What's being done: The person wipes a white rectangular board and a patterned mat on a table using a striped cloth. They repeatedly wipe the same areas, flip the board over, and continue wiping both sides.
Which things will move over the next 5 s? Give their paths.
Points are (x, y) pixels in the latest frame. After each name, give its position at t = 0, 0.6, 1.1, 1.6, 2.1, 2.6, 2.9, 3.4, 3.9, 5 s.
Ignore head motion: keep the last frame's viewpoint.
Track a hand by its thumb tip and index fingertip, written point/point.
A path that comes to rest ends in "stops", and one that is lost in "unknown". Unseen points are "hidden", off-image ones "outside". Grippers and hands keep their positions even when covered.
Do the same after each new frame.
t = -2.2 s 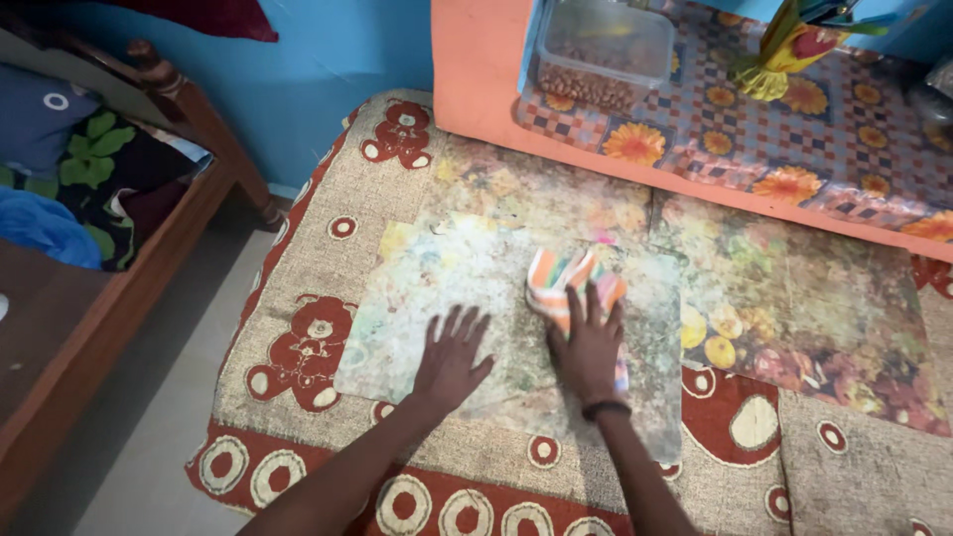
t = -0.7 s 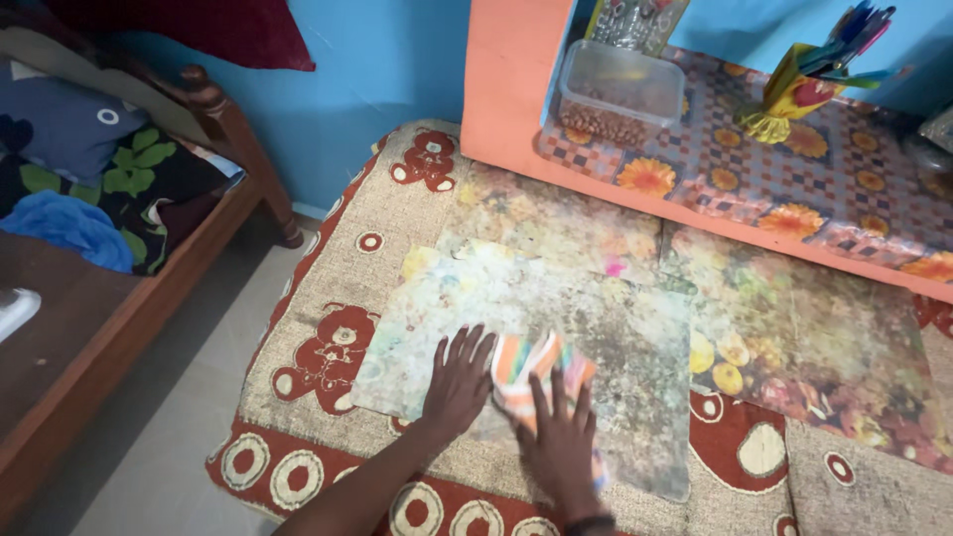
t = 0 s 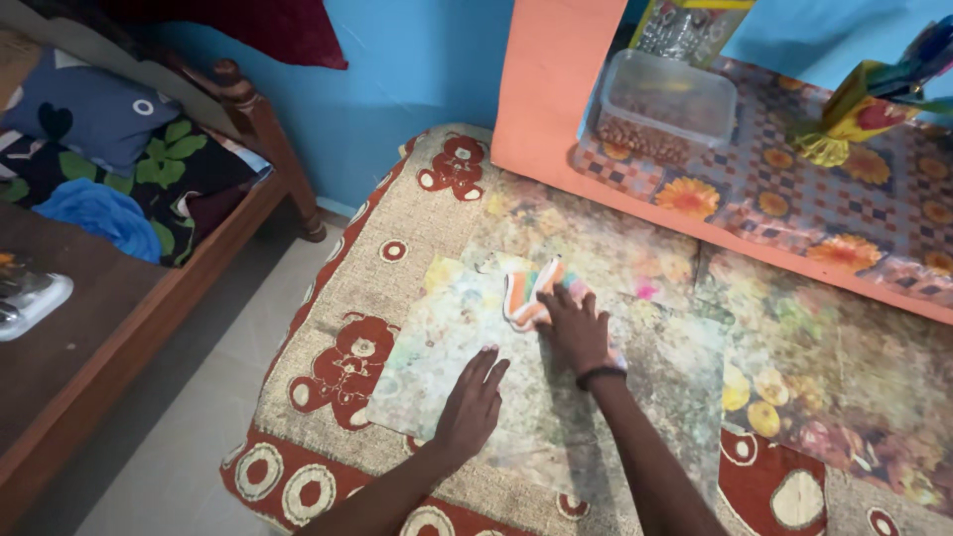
orange striped cloth: (554, 304) (541, 440) (563, 340) (569, 335) (564, 395) (577, 290) (582, 324) (540, 433) (653, 469) (508, 359)
left hand: (495, 394)/(504, 361) (502, 395)/(499, 364) (512, 401)/(503, 360) (508, 402)/(503, 362) (493, 410)/(495, 366) (487, 408)/(489, 363) (487, 414)/(493, 369) (483, 417)/(488, 373) (480, 415)/(480, 370) (421, 410)/(413, 365)
right hand: (537, 327)/(540, 293) (513, 485)/(523, 428) (534, 366)/(562, 328) (537, 358)/(568, 326) (531, 419)/(559, 379) (553, 315)/(576, 281) (553, 352)/(579, 317) (509, 475)/(533, 425) (609, 489)/(658, 466) (480, 397)/(510, 353)

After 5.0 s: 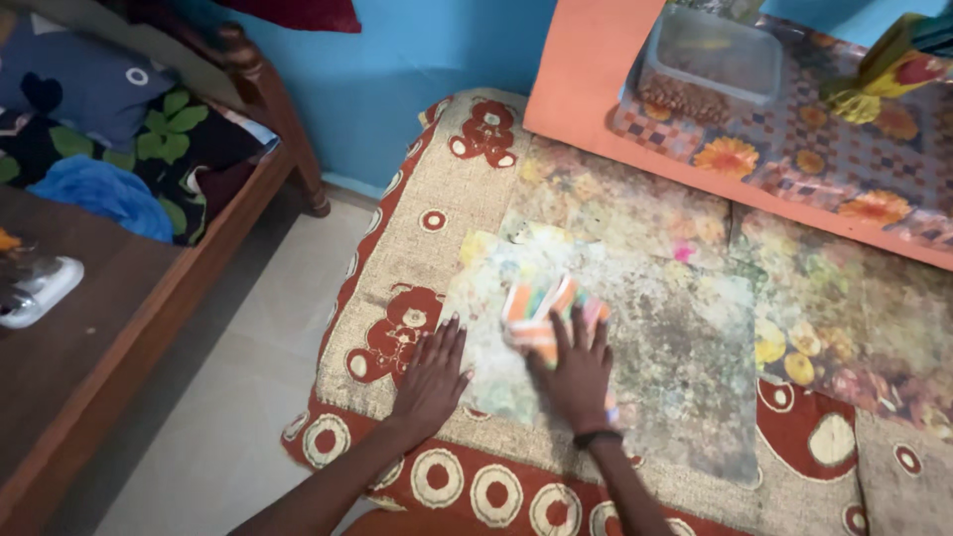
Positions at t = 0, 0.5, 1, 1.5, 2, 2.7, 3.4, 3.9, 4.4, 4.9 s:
orange striped cloth: (554, 320) (584, 259) (552, 363) (569, 274) (570, 263) (577, 304) (571, 348) (575, 266) (569, 302) (558, 326)
left hand: (472, 372)/(461, 329) (474, 373)/(467, 330) (479, 360)/(484, 318) (501, 331)/(502, 296) (500, 329)/(503, 295) (500, 332)/(501, 299) (490, 333)/(470, 287) stops
right hand: (529, 357)/(556, 314) (552, 287)/(580, 250) (527, 401)/(550, 355) (548, 308)/(565, 270) (542, 286)/(568, 254) (548, 328)/(573, 294) (539, 380)/(564, 339) (546, 289)/(571, 257) (539, 335)/(565, 297) (529, 360)/(552, 318)

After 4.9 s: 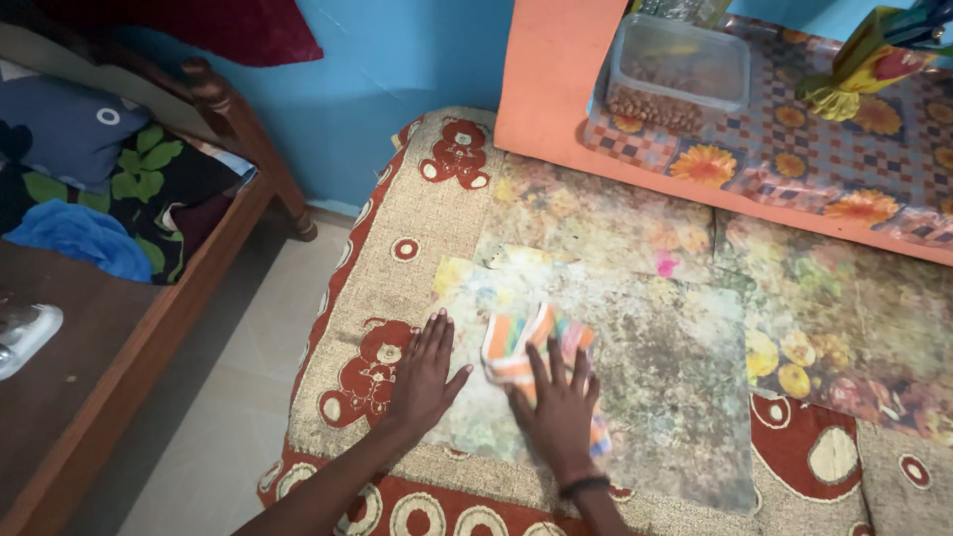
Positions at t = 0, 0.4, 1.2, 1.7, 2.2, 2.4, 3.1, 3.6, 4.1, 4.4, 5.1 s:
orange striped cloth: (539, 351) (562, 263) (511, 388) (509, 298) (462, 388) (457, 379) (439, 277) (463, 373) (452, 425) (464, 442) (552, 405)
left hand: (470, 365)/(449, 318) (470, 360)/(447, 314) (453, 361)/(441, 311) (433, 372)/(418, 299) (439, 441)/(426, 334) (430, 444)/(424, 335) (432, 434)/(437, 353) (422, 391)/(426, 347) (462, 338)/(479, 303) (467, 338)/(485, 303) (461, 336)/(478, 307)
right hand: (511, 390)/(533, 344) (532, 288)/(557, 254) (482, 433)/(499, 378) (476, 331)/(499, 288) (445, 443)/(443, 394) (453, 421)/(443, 383) (437, 287)/(442, 262) (440, 420)/(466, 367) (458, 486)/(443, 432) (453, 509)/(448, 447) (529, 457)/(541, 398)

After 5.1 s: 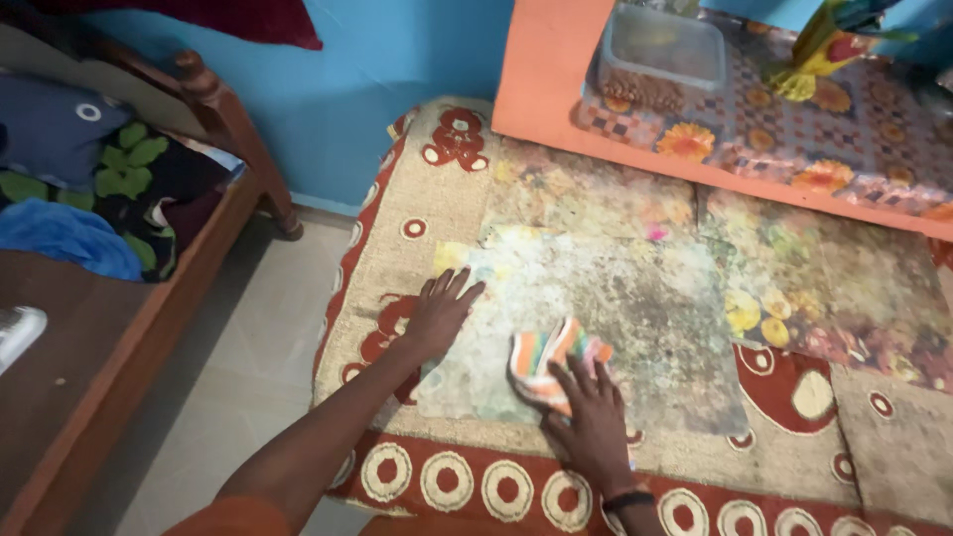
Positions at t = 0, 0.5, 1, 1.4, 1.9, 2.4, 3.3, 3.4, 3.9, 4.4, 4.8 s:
orange striped cloth: (558, 368) (528, 304) (480, 355) (462, 266) (643, 286) (592, 325) outside outside (755, 378) (563, 406) (594, 301)
patterned mat with white back: (576, 335) (576, 335) (576, 335) (576, 335) (576, 335) (577, 336) (873, 312) (761, 343) (658, 377) (671, 362) (682, 368)
left hand: (466, 313)/(481, 284) (458, 367)/(464, 334) (426, 382)/(434, 341) (434, 373)/(436, 340) (437, 371)/(433, 343) (462, 353)/(417, 327) (692, 333)/(715, 331) (707, 421)/(705, 423) (574, 521)/(585, 477) (522, 447)/(505, 380) (538, 440)/(512, 370)
right hand: (540, 418)/(548, 362) (504, 336)/(517, 294) (453, 409)/(455, 359) (452, 306)/(448, 259) (626, 313)/(644, 275) (560, 356)/(586, 314) (942, 384)/outside outside (753, 400)/(776, 368) (552, 462)/(551, 409) (568, 334)/(578, 293)

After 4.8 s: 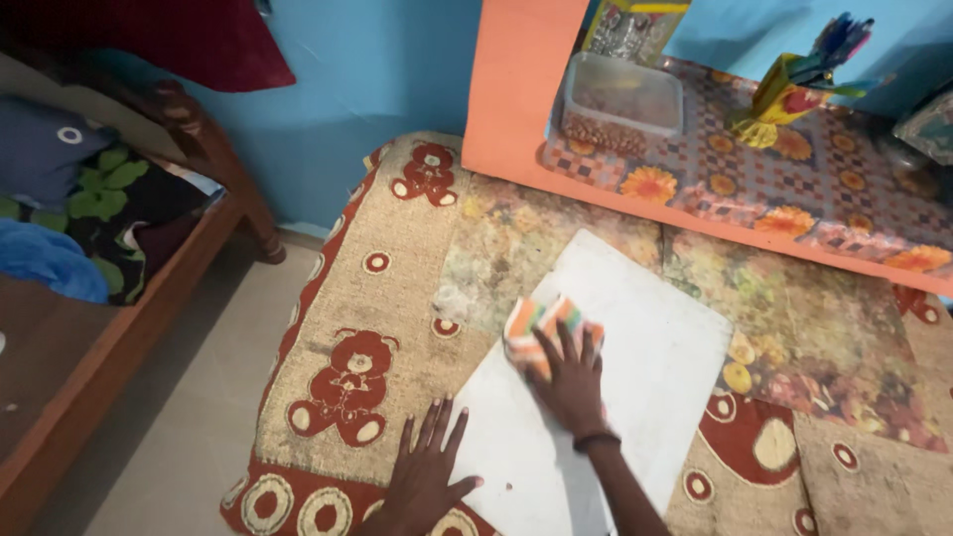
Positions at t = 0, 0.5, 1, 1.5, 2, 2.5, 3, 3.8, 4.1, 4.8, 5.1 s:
orange striped cloth: (551, 337) (587, 371) (587, 378) (592, 420) (653, 368) (647, 414) (640, 376) (638, 420) (651, 365) (673, 345) (673, 391)
patterned mat with white back: (590, 390) (590, 390) (597, 421) (574, 390) stops
left hand: (485, 479)/(463, 405) (534, 421)/(535, 367) (540, 428)/(525, 361) (539, 416)/(520, 352) (533, 408)/(525, 355) (538, 408)/(524, 355) (541, 408)/(527, 349) (546, 403)/(534, 344) stops
right hand: (524, 370)/(535, 328) (549, 401)/(575, 364) (569, 412)/(586, 376) (564, 462)/(586, 421) (626, 391)/(649, 362) (616, 449)/(639, 413) (612, 407)/(634, 369) (607, 455)/(633, 416) (622, 392)/(645, 359) (643, 369)/(670, 344) (641, 408)/(668, 384)

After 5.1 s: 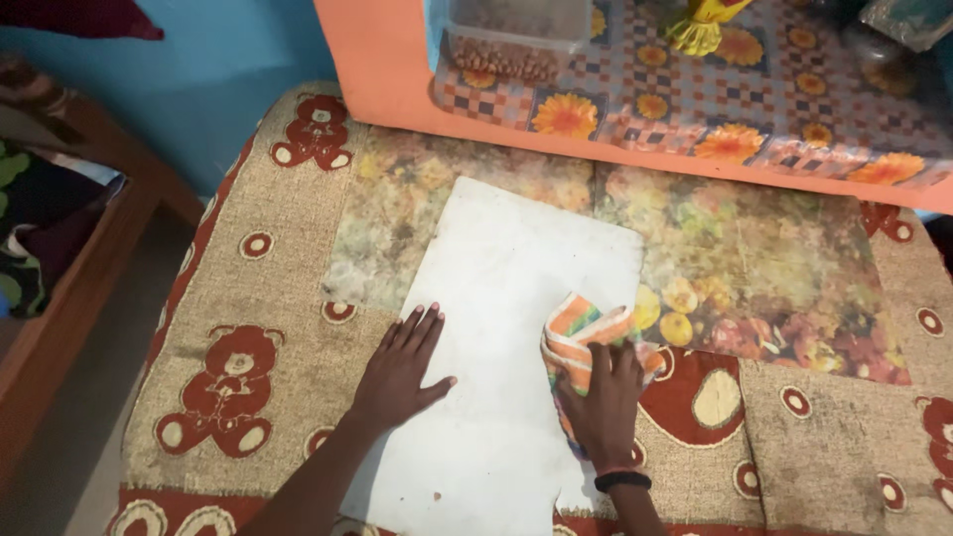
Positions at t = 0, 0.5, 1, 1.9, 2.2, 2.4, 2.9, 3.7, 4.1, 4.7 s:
orange striped cloth: (596, 347) (606, 270) (610, 264) (596, 260) (596, 247) (590, 282) (563, 374) (571, 338) (548, 415) (590, 252)
right hand: (561, 370)/(592, 339) (566, 286)/(615, 248) (573, 278)/(621, 244) (559, 277)/(606, 240) (566, 266)/(608, 224) (555, 307)/(598, 259) (525, 402)/(571, 348) (537, 369)/(575, 319) (517, 447)/(554, 390) (557, 275)/(593, 232)

